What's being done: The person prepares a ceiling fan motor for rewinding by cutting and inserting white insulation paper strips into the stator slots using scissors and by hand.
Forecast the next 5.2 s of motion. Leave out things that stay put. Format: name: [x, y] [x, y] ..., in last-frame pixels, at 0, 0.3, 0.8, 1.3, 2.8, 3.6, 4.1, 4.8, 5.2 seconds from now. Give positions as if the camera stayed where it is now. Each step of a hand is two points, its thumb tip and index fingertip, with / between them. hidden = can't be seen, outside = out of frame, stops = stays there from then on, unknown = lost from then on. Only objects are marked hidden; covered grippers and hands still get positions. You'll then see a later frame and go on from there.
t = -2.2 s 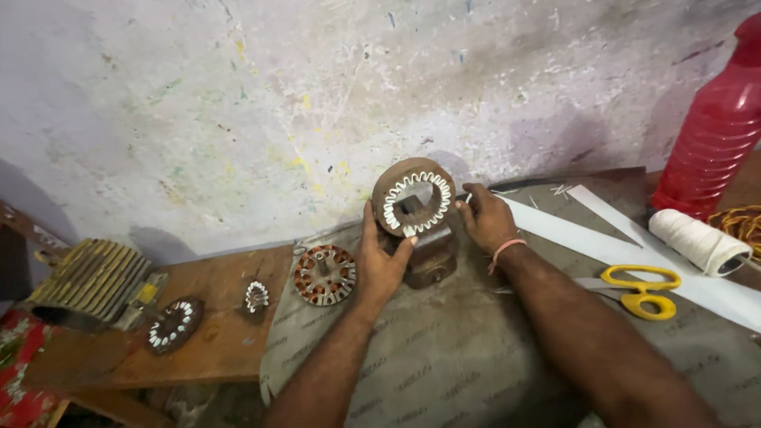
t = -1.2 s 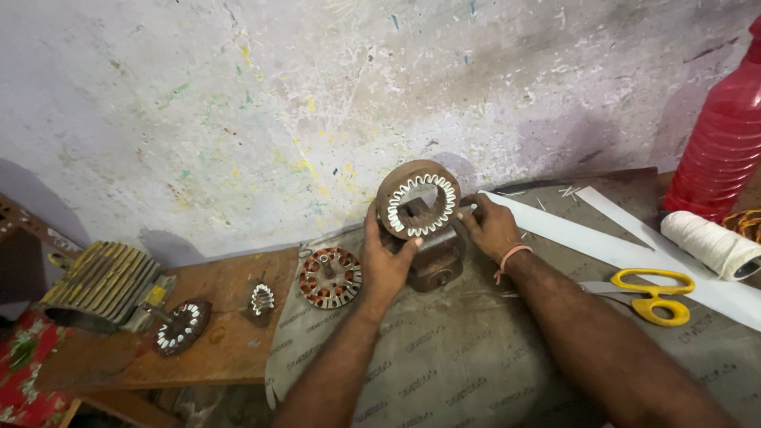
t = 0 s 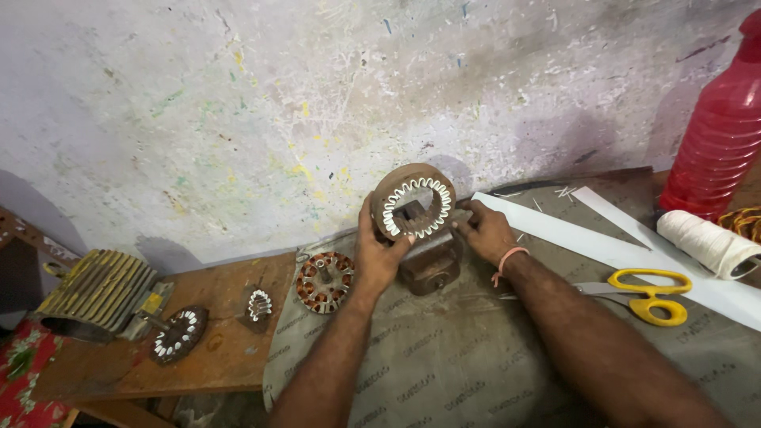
small white insulation paper piece: hidden hidden hidden hidden hidden [496, 254] [508, 264] stops
left hand: [412, 237]/[369, 194] [417, 243]/[378, 195] [416, 237]/[371, 195] [414, 237]/[368, 193] [401, 296]/[389, 274] [491, 258]/[489, 256] [497, 268]/[500, 263] [488, 267]/[496, 255] [486, 269]/[498, 261]
right hand: [455, 224]/[462, 205] [454, 225]/[461, 206] [453, 226]/[461, 206] [453, 229]/[462, 209] [487, 248]/[500, 236] [509, 250]/[513, 243] [513, 267]/[505, 258] [516, 266]/[517, 264] [515, 266]/[514, 263]

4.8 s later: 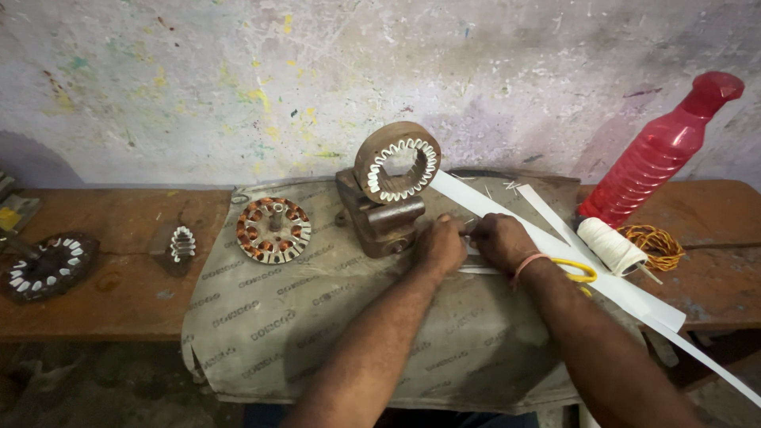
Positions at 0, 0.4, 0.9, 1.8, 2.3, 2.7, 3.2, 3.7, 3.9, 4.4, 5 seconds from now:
large yellow-handled scissors: [566, 271] [566, 271] [566, 271] [566, 271] [566, 271] [596, 266] [593, 269] [574, 270] stops
small yellow-handled scissors: hidden hidden hidden hidden [704, 263] [704, 263] [704, 263] [704, 263] [679, 244] [638, 260] [583, 282]
left hand: [457, 237]/[464, 227] [455, 238]/[465, 232] [460, 234]/[462, 231] [460, 246]/[467, 239] [466, 241]/[463, 240] [475, 244]/[461, 231] [476, 241]/[468, 226] [476, 248]/[469, 237] stops
right hand: [476, 240]/[477, 238] [477, 239]/[475, 237] [480, 246]/[471, 238] [492, 255]/[487, 250] [497, 274]/[478, 262] [518, 257]/[503, 249] [509, 228]/[510, 221] [686, 223]/[697, 219] [657, 233]/[667, 226] [679, 225]/[686, 213] [519, 250]/[508, 240]

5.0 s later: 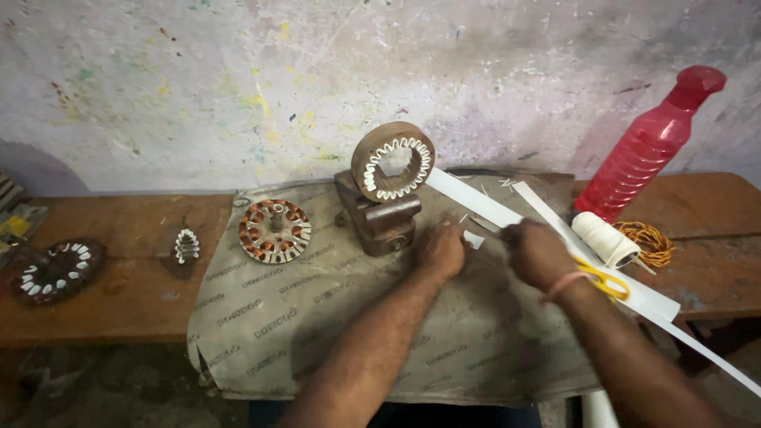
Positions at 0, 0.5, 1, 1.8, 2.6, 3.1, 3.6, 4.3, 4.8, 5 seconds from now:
small yellow-handled scissors: [573, 271] [571, 269] [568, 272] [551, 266] stops
small white insulation paper piece: [473, 240] [472, 239] [473, 240] [473, 234] [469, 236] [470, 235] [470, 235] [474, 233] [430, 212] [413, 175]
left hand: [467, 242]/[460, 233] [464, 250]/[464, 242] [464, 250]/[463, 243] [469, 254]/[464, 234] [454, 243]/[465, 224] [453, 243]/[473, 200] [450, 243]/[469, 199] [467, 235]/[472, 226] [384, 248]/[378, 238] [352, 263]/[348, 258]
right hand: [513, 244]/[503, 234] [484, 241]/[491, 238] [482, 237]/[487, 234] [479, 244]/[482, 234] [486, 248]/[474, 237] [485, 254]/[473, 240] [485, 259]/[473, 248] [485, 251]/[489, 235] [441, 224]/[441, 210] [423, 184]/[424, 172]

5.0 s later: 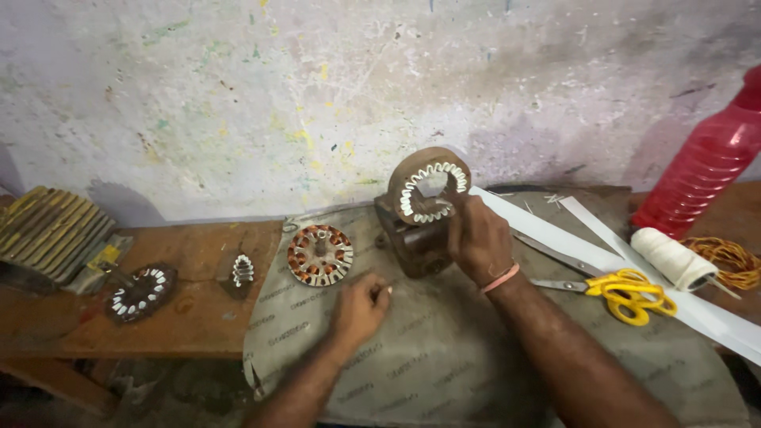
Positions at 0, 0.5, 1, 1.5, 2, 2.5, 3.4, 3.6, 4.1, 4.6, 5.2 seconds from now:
small white insulation paper piece: [444, 203] [422, 206] [421, 204] [427, 210] [429, 209] [430, 185] [500, 259] hidden hidden hidden hidden
left hand: [389, 289]/[385, 284] [392, 297]/[387, 295] [394, 298]/[388, 296] [396, 299]/[390, 296] [397, 300]/[392, 298] [398, 300]/[393, 296] [489, 258]/[494, 245] [489, 256]/[495, 251] [490, 258]/[496, 253] [489, 259]/[496, 258] [496, 257]/[497, 257]
right hand: [455, 212]/[454, 201] [440, 216]/[431, 204] [437, 226]/[420, 207] [434, 226]/[434, 200] [434, 231]/[437, 193] [432, 204]/[426, 184] [511, 259]/[504, 250] [509, 258]/[507, 254] [507, 262]/[508, 256] [510, 258]/[507, 258] [517, 268]/[511, 264]

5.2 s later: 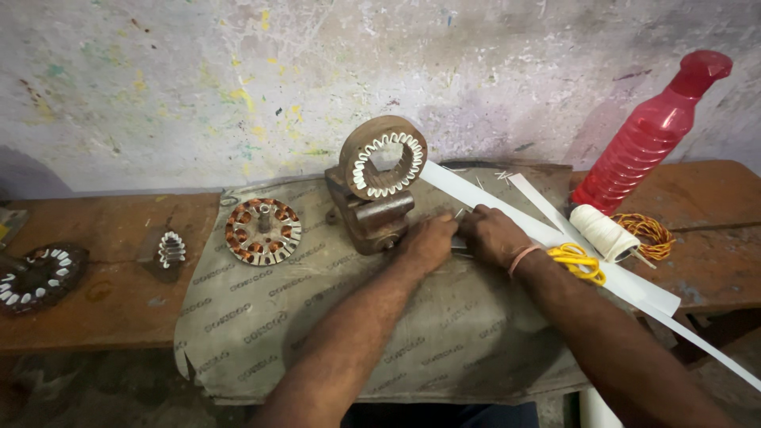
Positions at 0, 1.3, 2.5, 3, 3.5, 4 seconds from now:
left hand: [451, 229]/[453, 229] [459, 243]/[452, 230] [457, 245]/[456, 237] [459, 244]/[455, 237] [455, 238]/[450, 232] [448, 241]/[458, 211]
right hand: [471, 240]/[465, 236] [468, 242]/[484, 239] [482, 223]/[485, 220] [479, 226]/[482, 225] [470, 242]/[466, 228] [466, 243]/[463, 232]

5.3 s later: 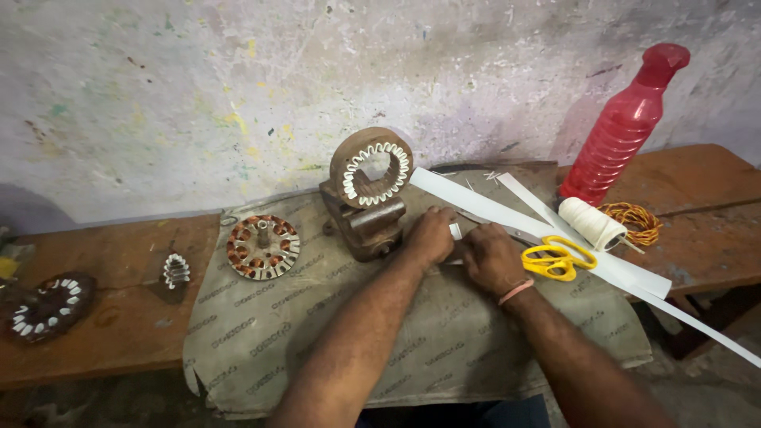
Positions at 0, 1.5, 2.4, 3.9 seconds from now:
large yellow-handled scissors: [545, 244] [545, 244] [544, 237] [419, 305]
small yellow-handled scissors: [537, 263] [510, 252] [472, 265] [472, 265]
small white insulation paper piece: [455, 231] [378, 262] [367, 256] [367, 228]
left hand: [445, 227]/[454, 216] [382, 264]/[381, 260] [374, 257]/[374, 260] [376, 235]/[377, 240]
right hand: [466, 250]/[466, 240] [504, 252]/[501, 245] [558, 257]/[559, 235] [433, 353]/[418, 297]

